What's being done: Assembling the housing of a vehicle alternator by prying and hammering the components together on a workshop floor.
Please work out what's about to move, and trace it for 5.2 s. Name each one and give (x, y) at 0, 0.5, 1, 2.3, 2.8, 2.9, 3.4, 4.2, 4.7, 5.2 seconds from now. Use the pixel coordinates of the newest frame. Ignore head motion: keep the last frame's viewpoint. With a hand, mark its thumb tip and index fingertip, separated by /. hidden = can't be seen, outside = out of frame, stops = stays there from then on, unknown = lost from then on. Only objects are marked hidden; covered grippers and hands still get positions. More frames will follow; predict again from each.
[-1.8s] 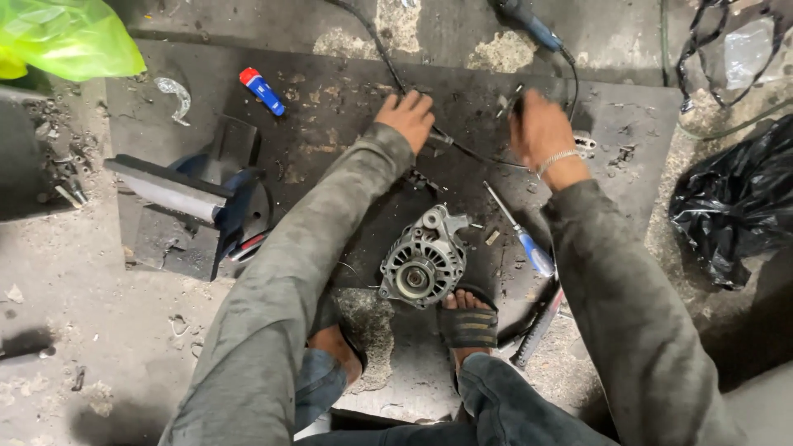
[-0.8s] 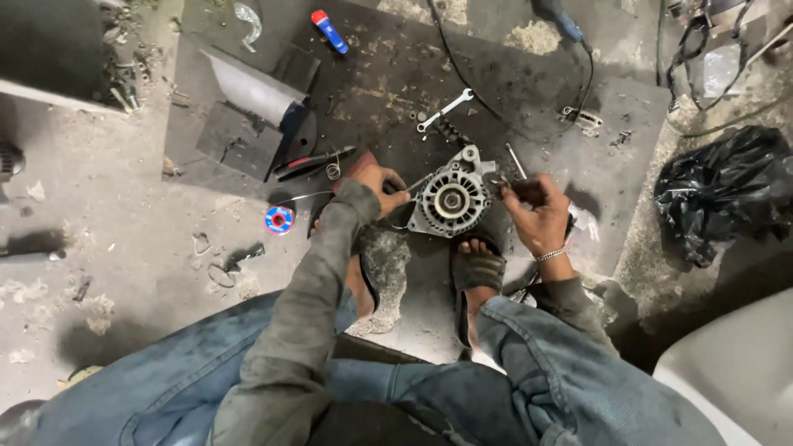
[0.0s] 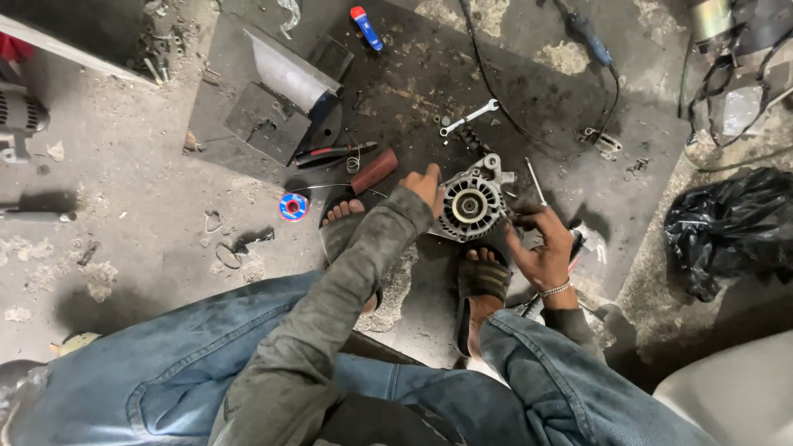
silver alternator: (470, 203) (470, 203) (470, 203) (476, 202) (475, 207) (475, 207) (480, 207) (502, 195) (476, 212) (465, 214)
T-handle socket wrench: hidden hidden hidden hidden hidden hidden hidden (579, 338) (580, 308) hidden
long through bolt: (442, 183) (438, 149) (429, 161) hidden hidden hidden hidden hidden hidden hidden
long through bolts: (514, 213) (534, 214) (519, 220) (538, 147) (484, 169) (483, 172) hidden hidden hidden hidden
left hand: (442, 190)/(433, 180) (438, 160)/(434, 158) (432, 174)/(425, 172) (458, 251)/(446, 241) (463, 245)/(451, 238) (464, 245)/(454, 239) (468, 252)/(452, 243) (488, 247)/(472, 236) (458, 183)/(445, 174) (470, 181)/(477, 165)
right hand: (506, 224)/(516, 223) (549, 208)/(544, 212) (525, 196)/(523, 197) (546, 148)/(538, 159) (483, 176)/(488, 171) (484, 176)/(485, 173) (498, 178)/(506, 160) (566, 329)/(570, 332) (574, 306)/(582, 306) (625, 312)/(633, 310)

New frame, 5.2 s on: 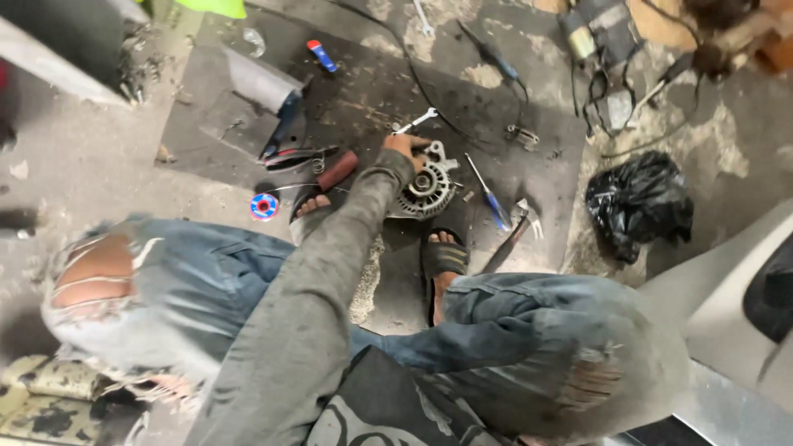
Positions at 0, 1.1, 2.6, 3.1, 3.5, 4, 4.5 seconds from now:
T-handle socket wrench: hidden (412, 81) (392, 107) (417, 104) (433, 111) (409, 121) (444, 108)
left hand: (424, 157)/(428, 144) (433, 138)/(431, 130) (440, 116)/(441, 118) (445, 111)/(443, 113) (443, 121)/(447, 122) (452, 116)/(449, 129) (458, 117)/(445, 143)
right hand: (566, 236)/(572, 234) (432, 81)/(452, 78) (371, 98)/(396, 102) (406, 84)/(438, 98) (431, 80)/(458, 87) (372, 116)/(425, 136) (417, 79)/(451, 74)

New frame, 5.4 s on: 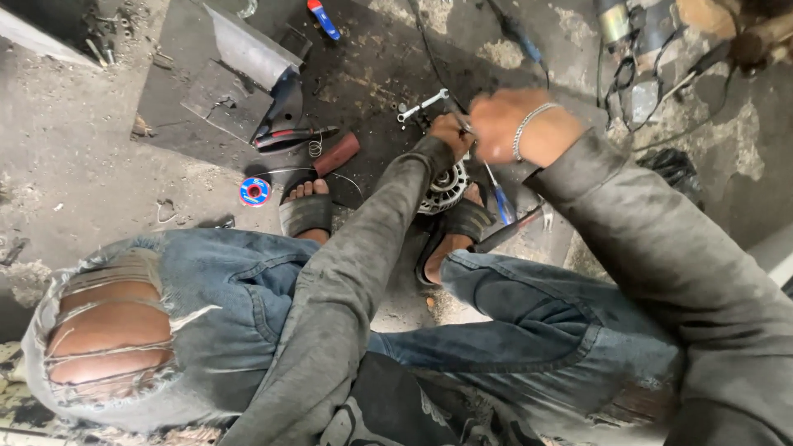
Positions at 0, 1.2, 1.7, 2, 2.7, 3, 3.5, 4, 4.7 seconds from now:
T-handle socket wrench: (466, 123) (452, 116) (466, 107) (463, 108) (464, 105) (469, 106) (473, 112) (468, 172) (470, 196)
left hand: (468, 135)/(470, 129) (463, 135)/(458, 125) (464, 142)/(455, 137) (462, 139)/(452, 133) (455, 147)/(449, 138) (450, 148)/(443, 125) (455, 151)/(454, 134) (483, 179)/(485, 174) (484, 191)/(478, 197)
right hand: (494, 145)/(502, 131) (467, 138)/(482, 114) (464, 106)/(486, 121) (465, 106)/(492, 103) (463, 118)/(467, 115) (457, 123)/(467, 121) (465, 147)/(459, 122) (497, 166)/(509, 135) (504, 248)/(518, 239)

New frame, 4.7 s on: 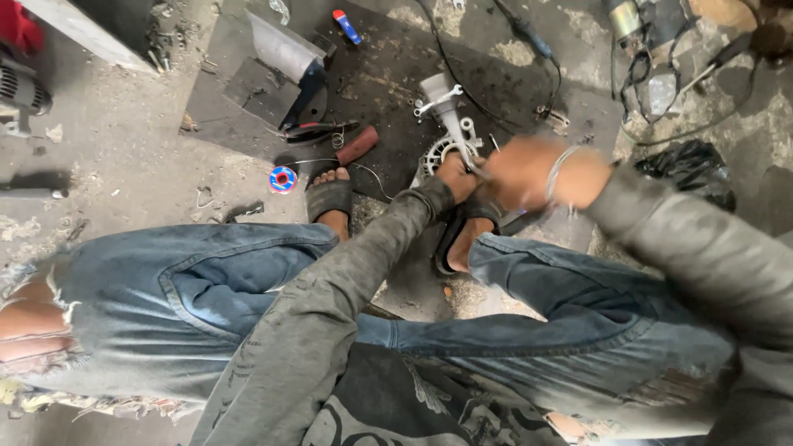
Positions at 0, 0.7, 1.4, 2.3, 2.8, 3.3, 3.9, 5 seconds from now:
T-handle socket wrench: (476, 167) (478, 167) (446, 163) (451, 156) (493, 172) (476, 162) (481, 167) (497, 164)
left hand: (493, 169)/(488, 175) (485, 179)/(484, 177) (505, 165)/(497, 166) (495, 176)/(485, 173) (491, 192)/(484, 184) (487, 173)/(484, 177) (489, 181)/(469, 183) (482, 185)/(478, 183)
right hand: (504, 205)/(518, 198) (482, 209)/(489, 198) (429, 176)/(458, 173) (423, 177)/(462, 159) (470, 217)/(492, 210) (486, 161)/(481, 128) (481, 163)/(490, 168) (488, 186)/(483, 174)

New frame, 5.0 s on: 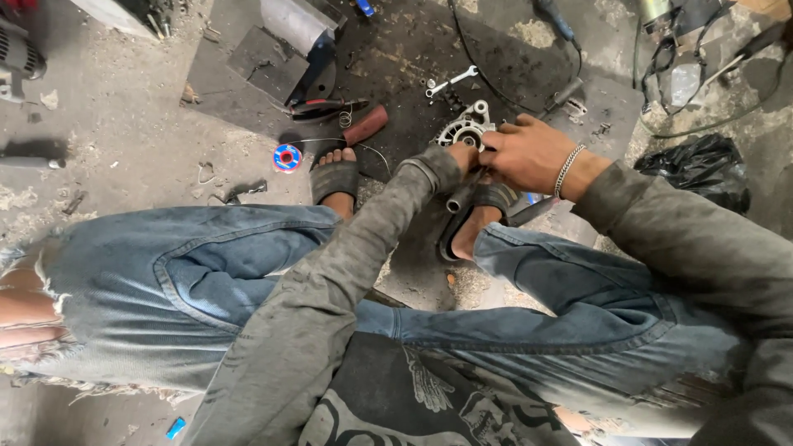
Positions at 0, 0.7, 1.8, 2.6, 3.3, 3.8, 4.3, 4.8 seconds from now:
silver alternator: (463, 138) (465, 143) (467, 150) (462, 132) (452, 148) stops
T-handle socket wrench: (508, 149) (494, 161) (504, 166) (549, 118) (522, 135) (527, 113) (511, 136) (534, 121)
left hand: (490, 170)/(486, 168) (488, 192)/(477, 174) (478, 185)/(446, 133) (529, 147)/(538, 115) (528, 126)/(524, 126) (532, 141)/(528, 147) (529, 143)/(523, 150) (524, 135)/(518, 147)
right hand: (498, 173)/(493, 160) (468, 176)/(473, 174) (475, 174)/(491, 183) (528, 134)/(531, 139) (537, 179)/(561, 154) (533, 82)/(536, 139) (514, 164)/(513, 138) (538, 134)/(555, 99)

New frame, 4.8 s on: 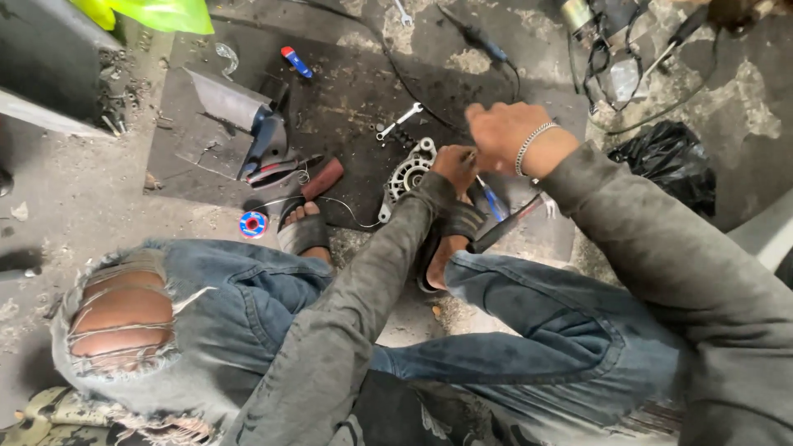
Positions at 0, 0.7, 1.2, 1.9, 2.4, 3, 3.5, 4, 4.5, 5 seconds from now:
T-handle socket wrench: (478, 146) (480, 147) (472, 152) (465, 159) (467, 153) (482, 159) (471, 154) (473, 152) (476, 148) (489, 151)
left hand: (476, 159)/(474, 170) (490, 162)/(472, 167) (473, 159)/(467, 170) (486, 154)/(479, 159) (481, 162)/(471, 174) (470, 172)/(468, 177) (469, 183)/(468, 169) (474, 200)/(467, 178) (472, 184)/(465, 172) (464, 182)/(467, 157)
right hand: (481, 159)/(488, 126) (500, 143)/(488, 109) (469, 196)/(453, 170) (485, 189)/(486, 171) (439, 186)/(436, 170) (467, 158)/(482, 168) (481, 156)/(463, 114) (457, 165)/(462, 167) (457, 152)/(469, 156) (476, 166)/(485, 163)

